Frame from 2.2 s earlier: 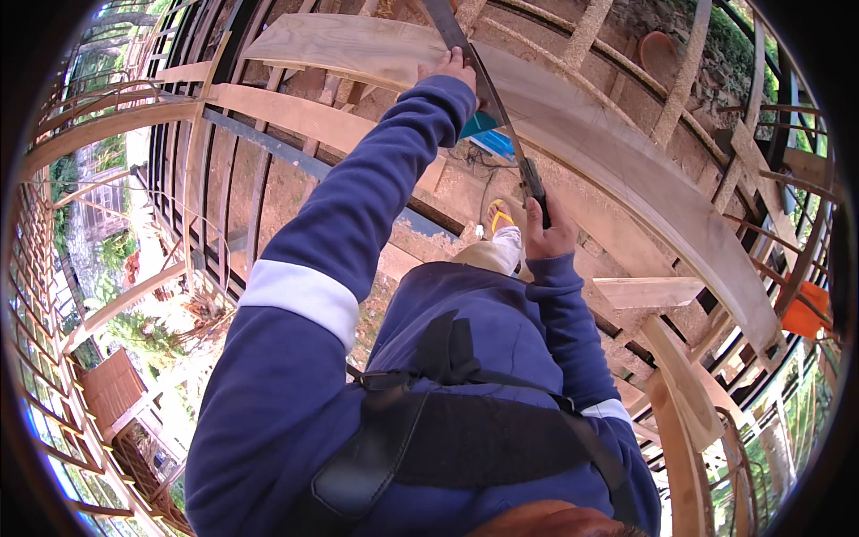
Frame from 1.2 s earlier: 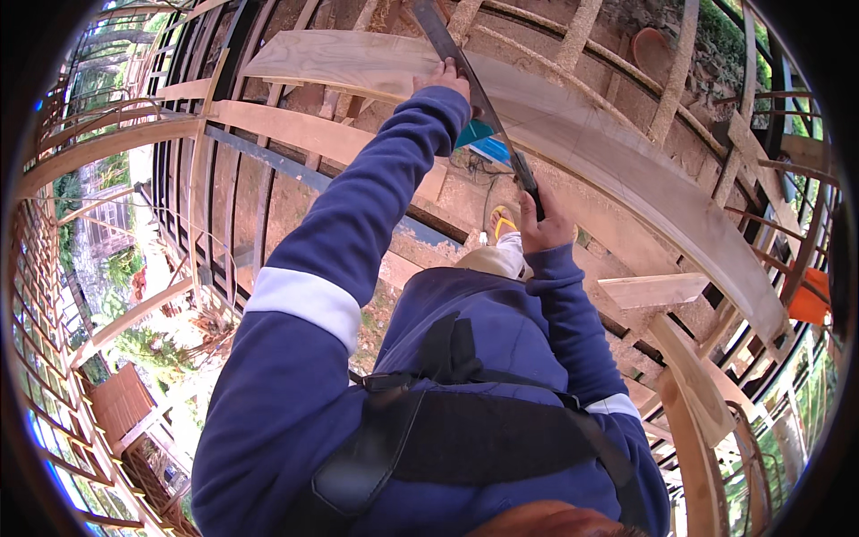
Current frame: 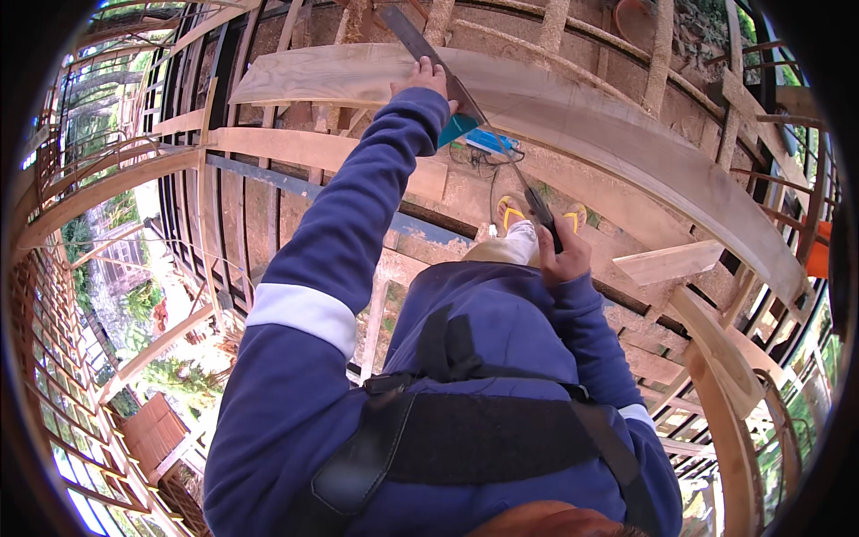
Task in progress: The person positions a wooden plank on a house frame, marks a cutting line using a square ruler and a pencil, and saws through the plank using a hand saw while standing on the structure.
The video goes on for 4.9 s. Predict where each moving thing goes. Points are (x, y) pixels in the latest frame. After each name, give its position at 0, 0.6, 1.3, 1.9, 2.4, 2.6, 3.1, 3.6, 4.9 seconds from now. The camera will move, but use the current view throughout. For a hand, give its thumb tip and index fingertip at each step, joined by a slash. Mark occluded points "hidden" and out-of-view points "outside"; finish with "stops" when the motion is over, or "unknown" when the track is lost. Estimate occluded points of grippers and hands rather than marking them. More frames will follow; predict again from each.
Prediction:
hand saw with black handle: (517, 172) (520, 180) (525, 183) (522, 180) (526, 183) (537, 205) (534, 204) (526, 189) (511, 152)
right hand: (542, 232)/(547, 208) (544, 236)/(550, 215) (556, 242)/(561, 220) (551, 244)/(558, 223) (560, 256)/(566, 235) (562, 264)/(570, 242) (559, 270)/(568, 248) (553, 254)/(560, 234) (541, 211)/(547, 192)

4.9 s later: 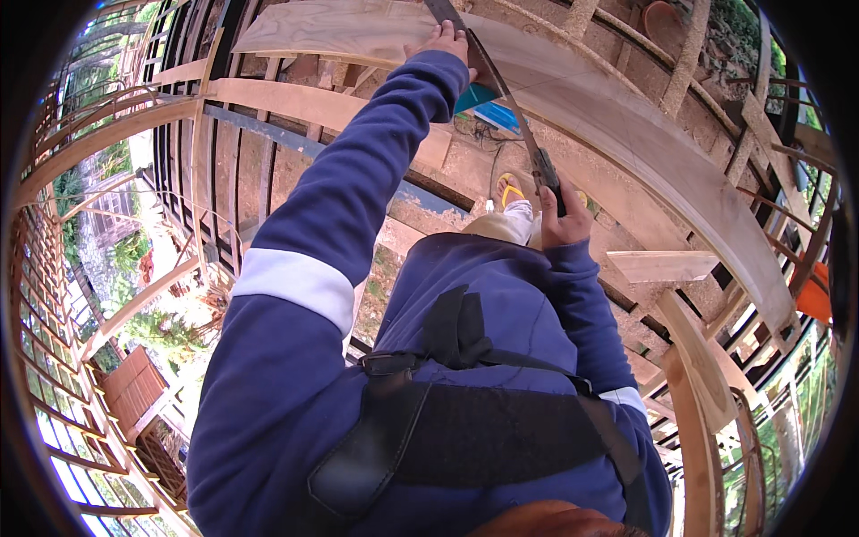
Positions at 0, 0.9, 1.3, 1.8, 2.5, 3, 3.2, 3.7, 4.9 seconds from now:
hand saw with black handle: (525, 132) (529, 139) (525, 127) (513, 106) (530, 142) (541, 189) (536, 176) (541, 190) (674, 240)
left hand: (473, 70)/(459, 30) (470, 71)/(457, 33) (473, 71)/(460, 37) (477, 75)/(457, 37) (473, 72)/(459, 29) (479, 73)/(459, 29) (479, 72)/(457, 27) (480, 73)/(457, 28) (488, 109)/(466, 40)
right hand: (548, 197)/(556, 178) (546, 188)/(553, 170) (545, 176)/(551, 158) (532, 158)/(540, 140) (550, 207)/(559, 191) (554, 248)/(565, 228) (550, 241)/(560, 221) (554, 246)/(565, 227) (651, 293)/(670, 276)

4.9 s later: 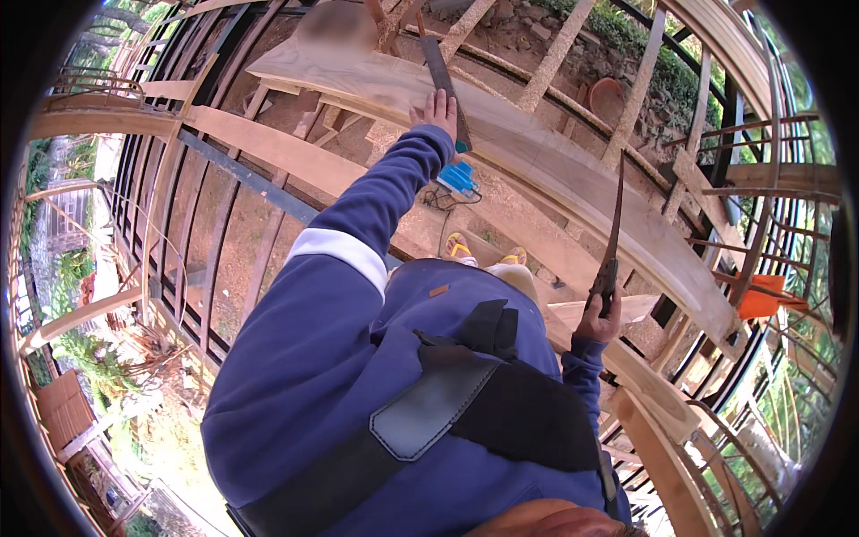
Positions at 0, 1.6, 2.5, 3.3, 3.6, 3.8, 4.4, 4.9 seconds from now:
hand saw with black handle: (612, 248) (533, 153) hidden hidden (638, 237) (589, 268) (481, 277) (662, 291)
metal try square with teal handle: (444, 87) (357, 205) (648, 217) (642, 163) (630, 214) (594, 238) (568, 294) (677, 264)
long wide wooden plank: (530, 150) (530, 150) (530, 150) (530, 150) (530, 150) (507, 147) (497, 150) (479, 156)
left hand: (458, 154)/(450, 97) (341, 210)/(345, 201) (612, 338)/(605, 332) (732, 410)/(728, 411) (555, 128)/(576, 127) (431, 95)/(437, 61) (420, 97)/(424, 77) (418, 102)/(420, 91)
right hand: (598, 294)/(612, 279) (483, 202)/(490, 174) (578, 290)/(588, 282) (610, 251)/(614, 244) (591, 255)/(591, 252) (556, 258)/(554, 261) (539, 282)/(539, 298) (637, 264)/(646, 271)

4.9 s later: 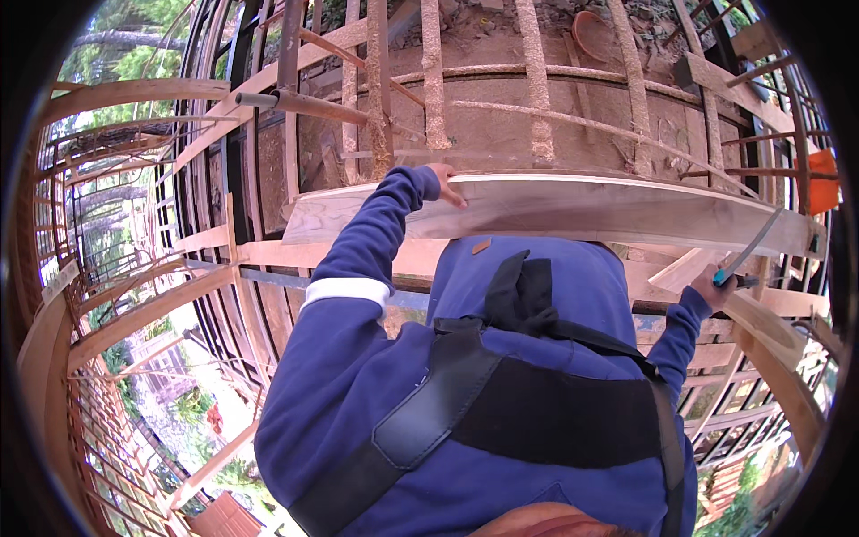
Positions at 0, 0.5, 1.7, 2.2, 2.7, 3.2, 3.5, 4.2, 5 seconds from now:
hand saw with black handle: (742, 282) (690, 141) (690, 186) (687, 174) (722, 189) (783, 208) (763, 207) (713, 184) (604, 151)
metal try square with teal handle: (749, 248) (667, 158) (669, 203) (655, 188) (722, 219) (770, 198) (774, 217) (740, 204) (719, 232)
long wide wooden plank: (537, 208) (551, 203) (487, 211) (553, 218) (617, 231) (635, 229) (628, 228) (582, 219) (375, 220)
left hand: (462, 207)/(453, 184) (458, 215)/(447, 175) (457, 229)/(453, 192) (550, 227)/(558, 196) (570, 234)/(566, 205) (564, 233)/(553, 206) (558, 235)/(549, 207) (580, 232)/(563, 204) (349, 152)/(346, 159)
right hand: (715, 264)/(724, 264) (668, 190)/(672, 174) (670, 245)/(677, 230) (652, 232)/(662, 219) (695, 235)/(706, 218) (766, 204)/(768, 203) (739, 202)/(744, 202) (746, 184)/(746, 179) (612, 231)/(615, 202)

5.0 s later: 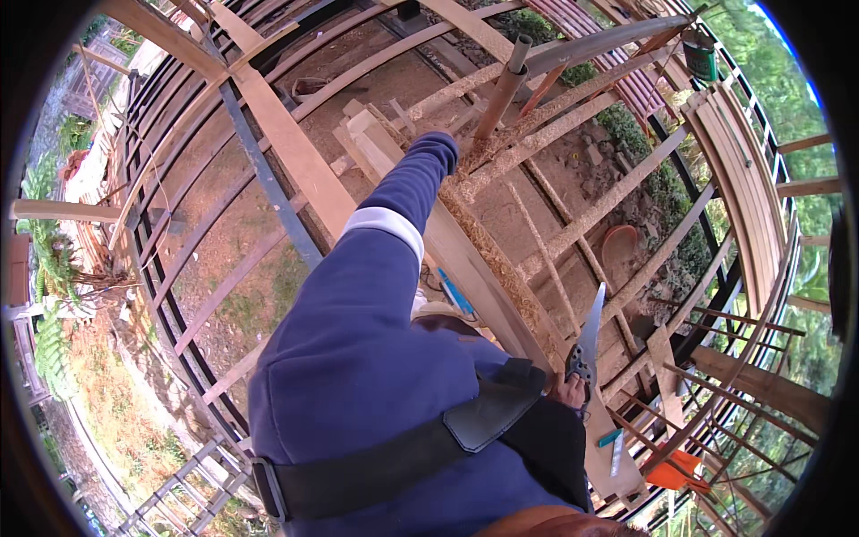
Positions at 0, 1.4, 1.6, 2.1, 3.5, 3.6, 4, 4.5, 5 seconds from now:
hand saw with black handle: (587, 342) hidden hidden hidden (587, 353) (580, 386) (547, 426) (530, 456) (517, 460)
long wide wooden plank: (463, 262) (463, 262) (463, 262) (463, 262) (492, 315) (492, 316) (510, 322) (529, 325) (526, 318)
short dark wooden block: hidden (335, 192) (351, 206) (346, 211) (378, 194) stops
left hand: (453, 140)/(442, 138) (335, 235)/(326, 235) (341, 255)/(333, 247) (325, 254)/(319, 243) (471, 304)/(508, 277) (468, 296)/(503, 277) (471, 286)/(498, 266) (481, 275)/(509, 248) (484, 275)/(514, 242)
right hand: (540, 385)/(561, 374) (554, 353)/(559, 344) (553, 348)/(558, 338) (547, 343)/(554, 331) (568, 393)/(584, 390) (546, 413)/(558, 412) (513, 444)/(528, 444) (503, 468)/(515, 468) (486, 471)/(498, 472)

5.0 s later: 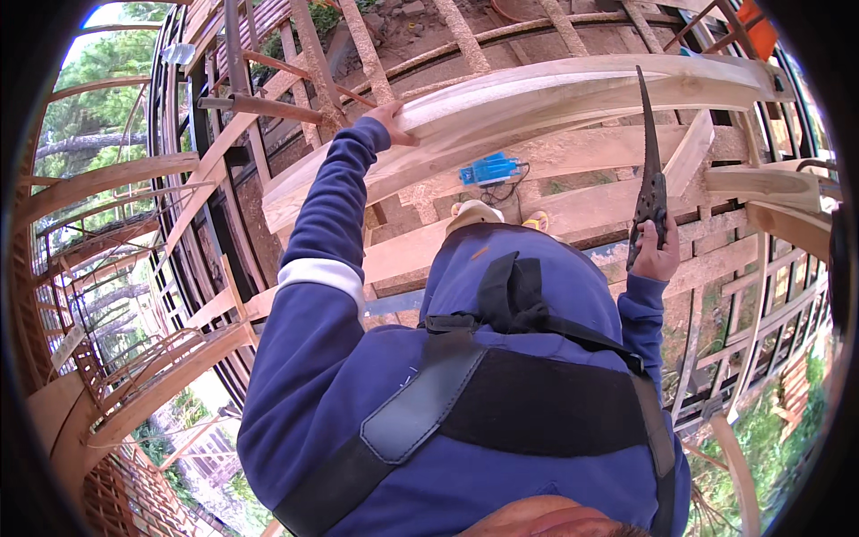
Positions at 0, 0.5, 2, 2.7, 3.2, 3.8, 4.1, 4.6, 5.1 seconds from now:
hand saw with black handle: (652, 175) (645, 149) (711, 46) (700, 46) (684, 13) outside (583, 11) (617, 40) (630, 91)
metal try square with teal handle: (689, 54) (689, 54) (689, 54) (699, 52) (677, 23) (611, 15) (562, 43) (461, 137) (497, 70)
long wide wooden plank: (503, 107) (512, 111) (585, 139) (639, 104) (532, 112) stops
left hand: (416, 141)/(400, 105) (419, 149)/(404, 111) (421, 170)/(419, 136) (605, 107)/(607, 83) (601, 91)/(595, 82) (632, 62)/(613, 51) (599, 75)/(589, 69) (489, 188)/(463, 163) (523, 127)/(521, 99)
right hand: (650, 219)/(661, 206) (649, 196)/(665, 178) (694, 63)/(698, 68) (677, 65)/(687, 64) (675, 50)/(680, 40) (658, 57)/(650, 34) (642, 79)/(626, 49) (657, 85)/(647, 68) (662, 134)/(659, 112)

